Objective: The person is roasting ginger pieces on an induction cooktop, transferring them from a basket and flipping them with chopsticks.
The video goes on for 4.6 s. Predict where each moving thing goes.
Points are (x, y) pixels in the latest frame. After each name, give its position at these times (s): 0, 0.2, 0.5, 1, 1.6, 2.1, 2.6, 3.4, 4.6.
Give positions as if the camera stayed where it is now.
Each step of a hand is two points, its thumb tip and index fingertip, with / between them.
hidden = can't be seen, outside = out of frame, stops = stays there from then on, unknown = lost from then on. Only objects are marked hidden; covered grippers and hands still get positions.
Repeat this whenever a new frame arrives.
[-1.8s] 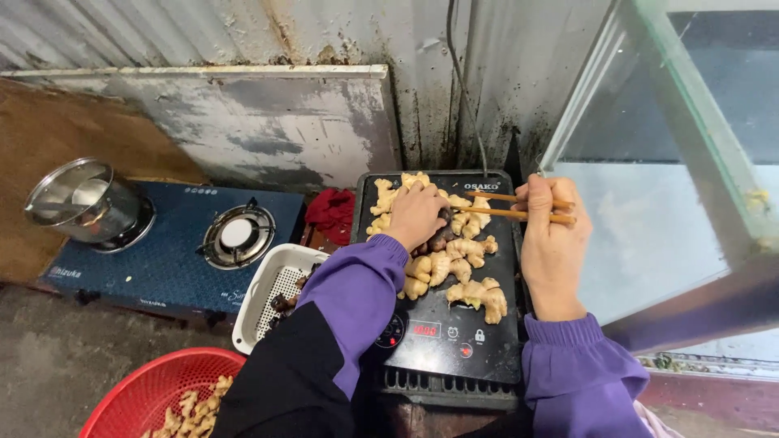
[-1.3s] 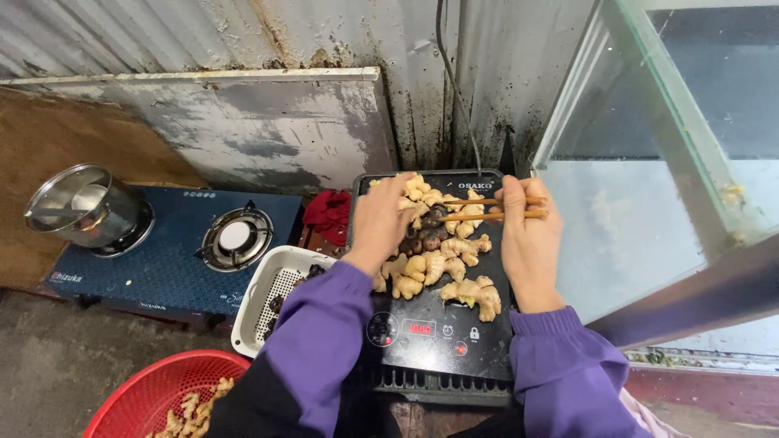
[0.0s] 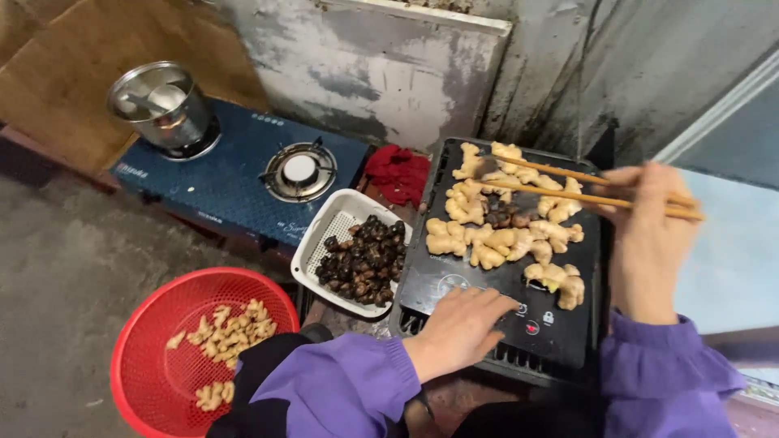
pair of wooden chopsticks: (590, 190) (597, 191) (610, 210) (612, 207) (627, 207) (626, 201) (633, 212) (621, 199) (611, 205)
charred shallot: (520, 220) (520, 220) (519, 220) (507, 203) (535, 212) (531, 191) (525, 214) (536, 188) (540, 199)
left hand: (499, 336)/(514, 303) (500, 334)/(517, 307) (508, 327)/(525, 301) (521, 325)/(536, 303) (521, 326)/(537, 305) (521, 321)/(536, 301) (523, 324)/(536, 306) (524, 328)/(538, 309) (523, 328)/(537, 312)
right hand: (655, 165)/(618, 185) (652, 163)/(616, 181) (644, 175)/(622, 199) (685, 176)/(639, 198) (693, 177)/(653, 197) (687, 180)/(650, 197) (695, 179)/(663, 201) (683, 175)/(644, 193) (633, 180)/(618, 201)

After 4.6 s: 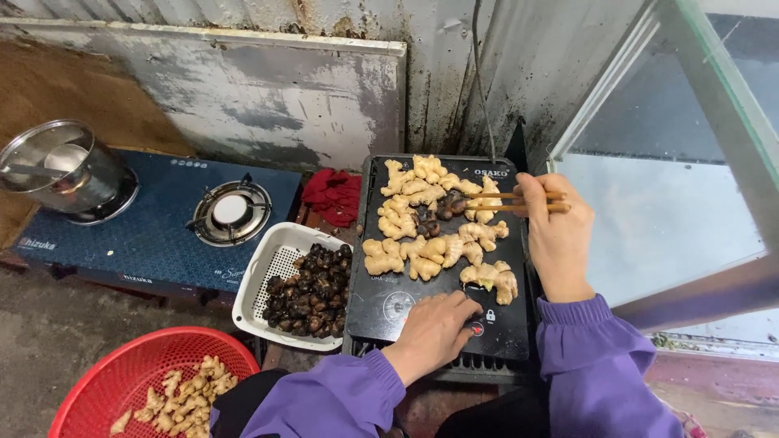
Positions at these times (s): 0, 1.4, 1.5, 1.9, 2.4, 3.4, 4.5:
pair of wooden chopsticks: (511, 202) (537, 196) (539, 196) (507, 208) (520, 211) (522, 206) (514, 202)
charred shallot: (456, 204) (458, 202) (460, 201) (446, 219) (453, 211) (453, 211) (460, 211)
left hand: (468, 330)/(477, 311) (437, 227)/(418, 207) (437, 224)/(420, 209) (421, 224)/(404, 186) (393, 282)/(379, 247) (410, 251)/(402, 226) (411, 263)/(409, 236)
right hand: (524, 176)/(517, 197) (574, 159)/(553, 184) (574, 158)/(553, 183) (524, 172)/(514, 192) (544, 167)/(528, 194) (550, 167)/(540, 192) (533, 169)/(526, 188)

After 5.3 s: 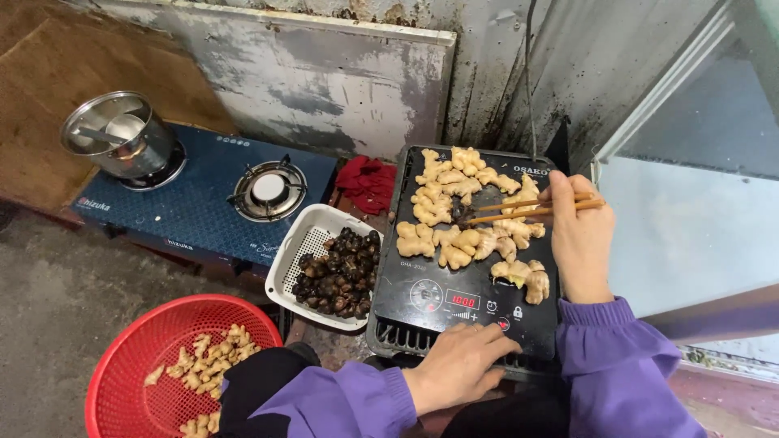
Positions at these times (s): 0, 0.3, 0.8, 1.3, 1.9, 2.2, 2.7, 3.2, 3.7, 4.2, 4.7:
pair of wooden chopsticks: (533, 209) (526, 208) (525, 194) (588, 206) (573, 206) (584, 202) (558, 218) (554, 210) (595, 207) (590, 211) (612, 235)
pale tapered ginger piece: (522, 196) (522, 196) (522, 196) (522, 196) (501, 204) (503, 202) (509, 201) stops
small knobbly ginger piece: (520, 230) (520, 230) (520, 230) (520, 230) (520, 230) (520, 230) (520, 230) (520, 230) (520, 230) (536, 228) (542, 229)
curved brownish ginger piece: (495, 243) (495, 243) (495, 243) (495, 243) (495, 243) (495, 243) (495, 243) (496, 222) stops
plump lobed ginger piece: (458, 247) (458, 247) (458, 247) (458, 247) (458, 247) (458, 247) (458, 247) (458, 235) stops
stubby lobed ginger piece: (415, 240) (415, 240) (415, 240) (423, 240) (420, 240) (421, 240) (411, 245) (422, 247) (421, 250) (432, 256) (450, 260)
charred shallot: (461, 214) (460, 210) (391, 204) hidden hidden hidden hidden hidden hidden hidden hidden
left hand: (499, 372)/(515, 350) (499, 371)/(515, 352) (498, 369)/(515, 350) (431, 266)/(427, 226) (414, 264)/(411, 227) (411, 261)/(412, 228) (404, 267)/(401, 233) (413, 270)/(412, 234) (415, 274)/(412, 236) (426, 280)/(421, 243) (438, 280)/(436, 240)
right hand: (558, 173)/(545, 199) (554, 173)/(544, 201) (572, 163)/(549, 179) (628, 167)/(615, 196) (612, 167)/(599, 197) (622, 162)/(607, 195) (568, 174)/(558, 198) (576, 169)/(569, 202) (631, 167)/(611, 199) (622, 171)/(608, 206) (624, 169)/(607, 216)

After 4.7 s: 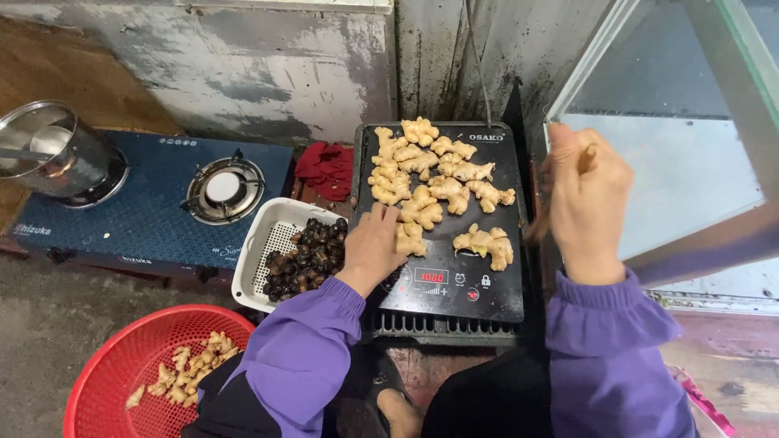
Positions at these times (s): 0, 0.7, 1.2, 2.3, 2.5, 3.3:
pair of wooden chopsticks: (557, 195) (580, 184) (588, 186) (558, 156) (538, 152) (511, 146)
broad branched ginger with green spot: (486, 245) (486, 245) (483, 220) stops
stubby lobed ginger piece: (409, 240) (418, 235) (425, 231) stops
round knobbly ginger piece: (419, 130) (419, 130) (419, 130) (429, 136) stops
left hand: (404, 260)/(396, 221) (484, 204)/(502, 197) (466, 239)/(466, 213) (412, 146)/(422, 116) (417, 147)/(430, 131) (387, 142)/(398, 131)
right hand: (562, 126)/(552, 176) (606, 113)/(576, 168) (625, 112)/(586, 166) (574, 125)/(564, 161) (539, 130)/(538, 155) (514, 134)/(512, 147)

